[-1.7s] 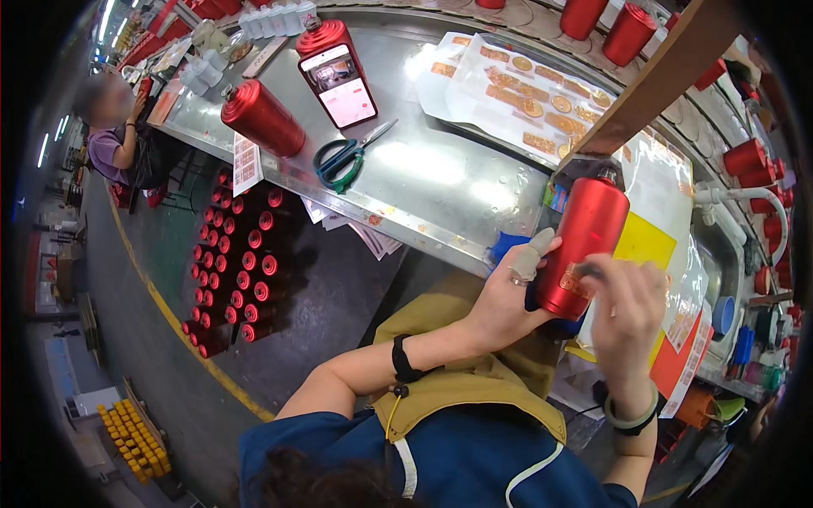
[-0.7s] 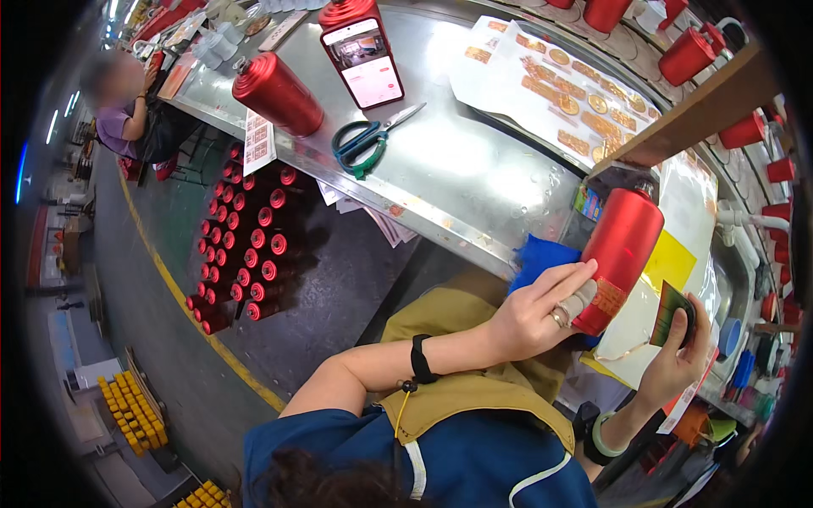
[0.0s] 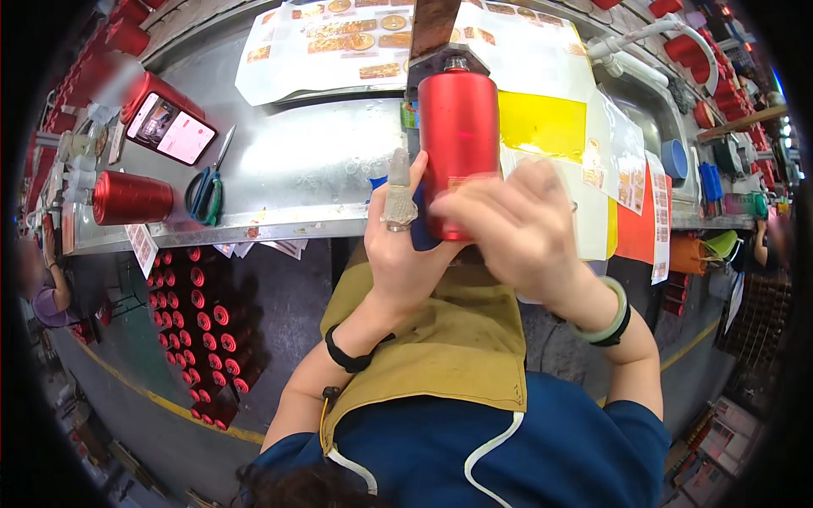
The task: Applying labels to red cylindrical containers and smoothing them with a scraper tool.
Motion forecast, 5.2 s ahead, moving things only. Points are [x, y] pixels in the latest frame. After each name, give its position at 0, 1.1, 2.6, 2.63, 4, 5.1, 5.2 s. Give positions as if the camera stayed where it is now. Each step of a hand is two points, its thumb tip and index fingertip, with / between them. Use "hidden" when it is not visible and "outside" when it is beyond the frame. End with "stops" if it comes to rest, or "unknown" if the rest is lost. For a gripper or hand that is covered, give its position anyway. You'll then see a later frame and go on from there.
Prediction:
dark green scraper: [441, 198] [431, 253] [539, 211] [537, 212] [516, 234] [527, 234] [527, 232]
left hand: [459, 220]/[425, 161] [451, 229]/[405, 151] [432, 223]/[465, 214] [433, 223]/[467, 215] [460, 217]/[423, 131] [448, 235]/[438, 175] [437, 235]/[452, 212]
right hand: [468, 220]/[457, 204] [466, 224]/[453, 212] [550, 200]/[550, 181] [548, 201]/[549, 182] [499, 224]/[511, 212] [520, 217]/[528, 213] [523, 215]/[530, 211]

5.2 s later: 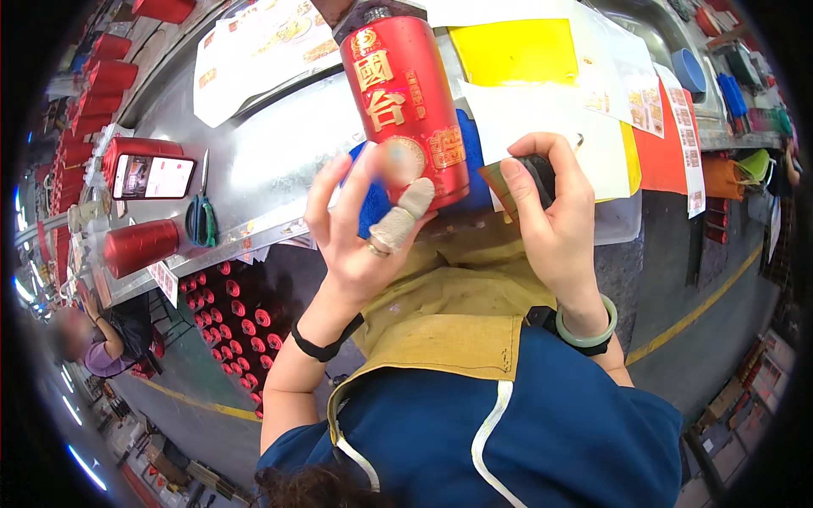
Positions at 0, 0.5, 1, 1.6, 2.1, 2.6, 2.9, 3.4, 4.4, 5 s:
dark green scraper: [518, 183] [523, 171] [518, 165] [521, 115] [421, 212] [442, 72] [498, 55] [460, 136] [416, 56] [419, 169]
left hand: [419, 204]/[419, 178] [429, 195]/[455, 177] [415, 199]/[394, 174] [426, 190]/[441, 140] [432, 186]/[369, 128] [458, 192]/[359, 116] [443, 188]/[445, 136] [429, 191]/[393, 148] [436, 190]/[366, 134] [408, 201]/[359, 138]
right hand: [508, 163]/[518, 157] [531, 153]/[527, 132] [515, 154]/[513, 132] [527, 108]/[520, 70] [460, 176]/[437, 168] [458, 79]/[443, 64] [497, 58]/[497, 34] [482, 139]/[467, 125] [441, 76]/[426, 60] [418, 194]/[395, 194]

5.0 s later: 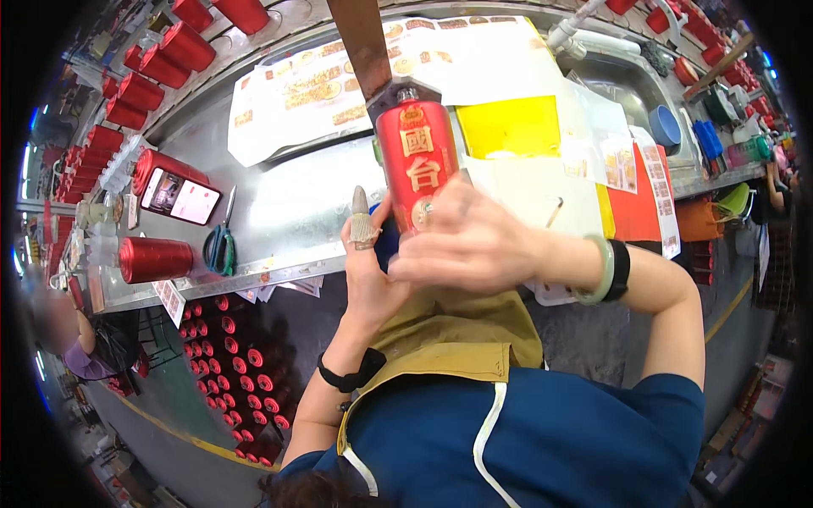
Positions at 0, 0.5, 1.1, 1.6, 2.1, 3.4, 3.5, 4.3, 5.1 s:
dark green scraper: [431, 223] [428, 295] [489, 236] [594, 213] [528, 259] [479, 303] [479, 302] [493, 287] [504, 244]
thin gold label strip: [554, 215] [554, 215] [554, 215] [554, 215] [514, 256] [437, 288] [436, 287] [408, 300] [416, 262]
left hand: [413, 253]/[378, 196] [413, 253]/[380, 198] [412, 252]/[402, 231] [406, 249]/[382, 208] [422, 245]/[377, 202] [442, 292]/[418, 239] [440, 290]/[416, 239] [428, 293]/[404, 231] [421, 248]/[380, 202]
right hand: [427, 244]/[409, 242] [460, 270]/[447, 261] [489, 225]/[495, 204] [571, 202]/[590, 209] [509, 264]/[510, 248] [454, 280]/[465, 281] [454, 282]/[464, 280] [450, 300]/[447, 283] [457, 248]/[469, 245]

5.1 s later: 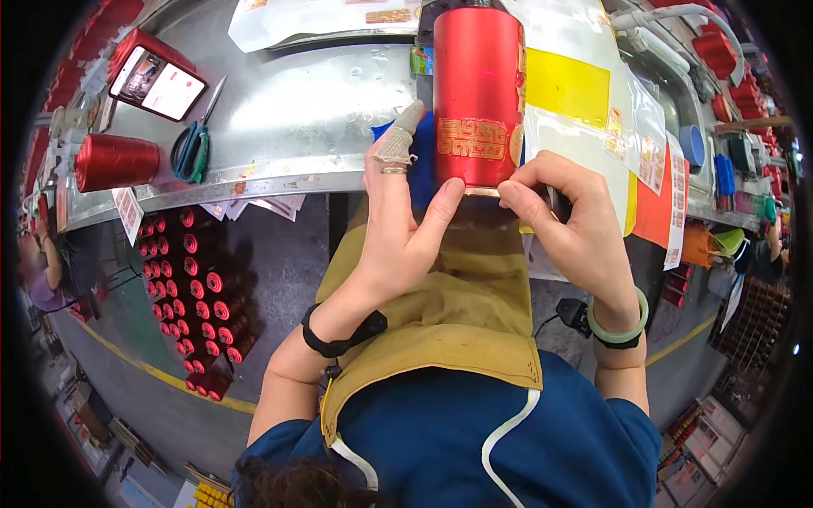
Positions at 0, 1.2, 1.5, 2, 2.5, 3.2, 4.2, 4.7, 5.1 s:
dark green scraper: [556, 202] [559, 203] [559, 204] [571, 202] [574, 203] [564, 213] [586, 202] [575, 199] [575, 197]
thin gold label strip: [481, 192] [480, 190] [487, 190] [500, 189] [506, 189] [491, 188] [506, 188] [513, 188] [517, 187]
left hand: [452, 182]/[415, 115] [442, 184]/[415, 131] [453, 204]/[457, 187] [451, 187]/[463, 181] [462, 188]/[466, 182] [450, 182]/[445, 171] [448, 184]/[454, 173] [461, 186]/[475, 182] [468, 190]/[483, 182]
right hand: [502, 191]/[513, 192] [507, 194]/[514, 192] [508, 192]/[515, 193] [526, 193]/[532, 194] [524, 191]/[532, 194] [508, 203]/[519, 195] [539, 195]/[543, 199] [529, 192]/[531, 196] [528, 190]/[531, 195]

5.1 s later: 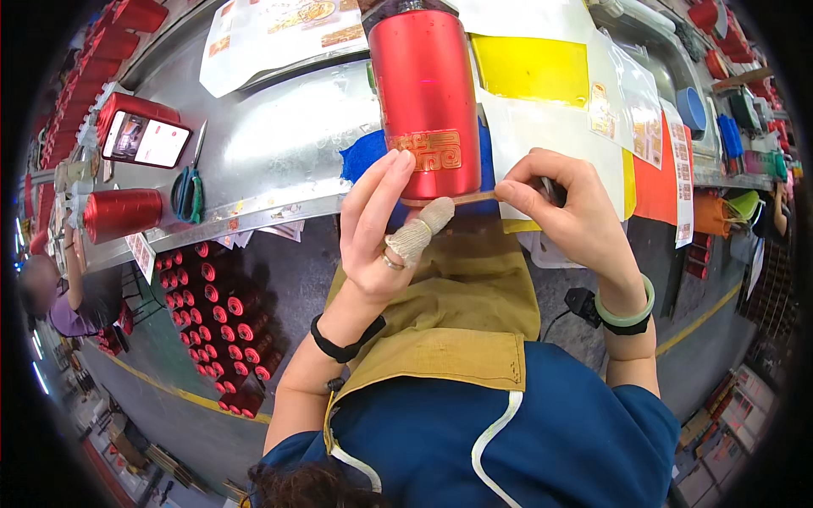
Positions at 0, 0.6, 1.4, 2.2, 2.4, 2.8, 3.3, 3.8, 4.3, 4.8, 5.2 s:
dark green scraper: [554, 190] [544, 192] [537, 190] [521, 196] [544, 188] [522, 217] [508, 223] [503, 220] [510, 217] [515, 208] [514, 197]
thin gold label strip: [465, 198] [462, 198] [458, 198] [443, 201] [446, 199] [452, 200] [448, 199] [448, 200] [447, 199] [435, 200] [452, 196]
left hand: [436, 200]/[443, 192] [437, 199]/[432, 180] [431, 196]/[435, 186] [424, 194]/[417, 176] [416, 197]/[395, 170] [440, 203]/[412, 173] [452, 202]/[420, 173] [432, 201]/[433, 193] [429, 199]/[440, 190] [444, 201]/[451, 189] [438, 206]/[446, 178]
right hand: [501, 190]/[508, 194] [491, 191]/[500, 194] [481, 191]/[496, 192] [467, 196]/[484, 191] [491, 186]/[506, 185] [520, 183]/[504, 171] [500, 197]/[500, 186] [468, 201]/[485, 190] [481, 192]/[487, 191] [509, 189]/[509, 176] [534, 202]/[529, 189]

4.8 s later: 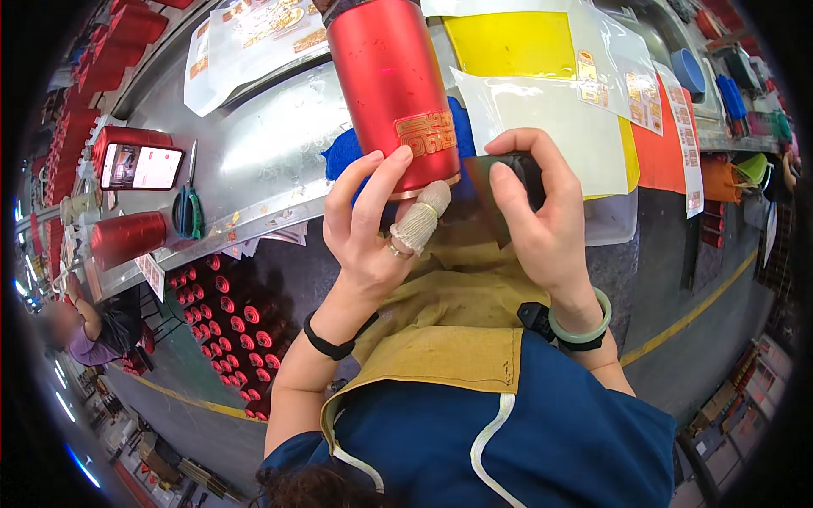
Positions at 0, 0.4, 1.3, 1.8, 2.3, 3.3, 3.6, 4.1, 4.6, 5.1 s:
dark green scraper: [503, 190] [498, 179] [462, 188] [466, 184] [471, 189] [499, 191] stops
thin gold label strip: [419, 190] [435, 185] [414, 189] [416, 190] [424, 191] stops
left hand: [430, 191]/[433, 178] [424, 197]/[423, 168] [407, 188]/[360, 129] [415, 185]/[365, 125] [386, 196]/[365, 174] [414, 190]/[363, 129] [417, 193]/[367, 132] unknown
right hand: [494, 171]/[493, 157] [522, 182]/[513, 169] [479, 220]/[466, 211] [484, 207]/[470, 203] [494, 203]/[478, 198] [437, 204]/[462, 130] stops

